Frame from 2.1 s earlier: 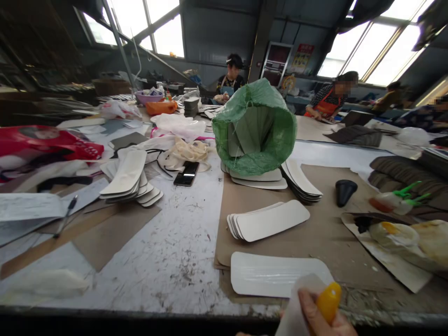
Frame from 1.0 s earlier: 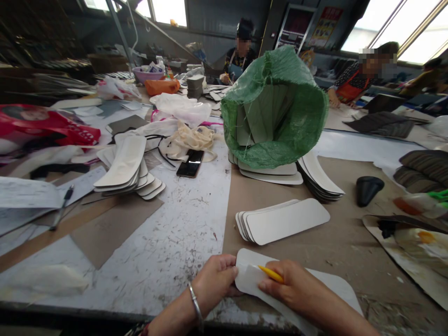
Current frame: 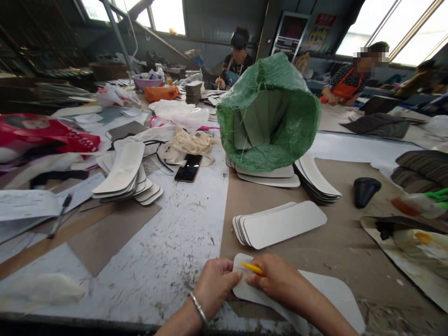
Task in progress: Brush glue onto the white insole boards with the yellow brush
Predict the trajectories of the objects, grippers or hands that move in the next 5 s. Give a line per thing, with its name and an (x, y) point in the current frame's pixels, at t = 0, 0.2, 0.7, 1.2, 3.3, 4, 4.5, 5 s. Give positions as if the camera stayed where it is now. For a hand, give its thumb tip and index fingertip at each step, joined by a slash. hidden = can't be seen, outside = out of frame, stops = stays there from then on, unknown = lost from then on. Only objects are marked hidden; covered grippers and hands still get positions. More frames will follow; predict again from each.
yellow glue brush: (254, 269) (274, 276) (339, 291) (326, 282) (317, 204) (359, 260) outside (411, 290)
white insole board: (302, 287) (302, 287) (292, 290) (291, 289) (234, 198) stops
stack of white insole boards: (281, 225) (281, 225) (281, 225) (281, 225) (271, 228) (288, 253) (294, 260) (300, 269)
thin white strip: (277, 302) (280, 303) (285, 292) (284, 291) hidden hidden hidden hidden
right hand: (250, 277)/(253, 282) (277, 288)/(279, 290) (341, 293)/(338, 295) (333, 289)/(331, 291) (309, 209)/(311, 209) (343, 261)/(344, 258) outside (398, 274)/(386, 277)

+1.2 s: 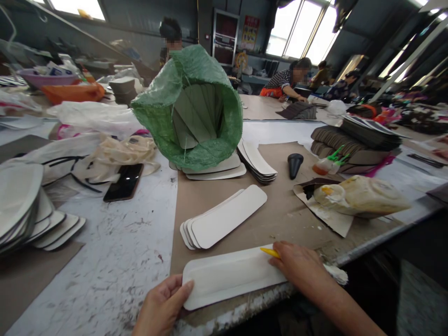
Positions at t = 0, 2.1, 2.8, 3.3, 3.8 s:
yellow glue brush: (271, 252) (258, 186) (288, 224) (404, 217) (311, 238)
white insole board: (237, 275) (180, 202) stops
stack of white insole boards: (225, 217) (225, 220) (238, 240) (240, 245) (243, 252)
right hand: (275, 256)/(275, 257) (252, 193)/(256, 192) (278, 230)/(280, 226) (402, 199)/(386, 211) (302, 229)/(299, 232)

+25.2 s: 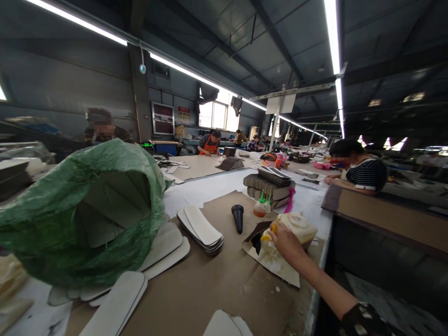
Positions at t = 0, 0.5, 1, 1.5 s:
yellow glue brush: (269, 234) (276, 234) outside outside
right hand: (267, 229)/(269, 229) (276, 231)/(278, 233) outside/(253, 332) outside

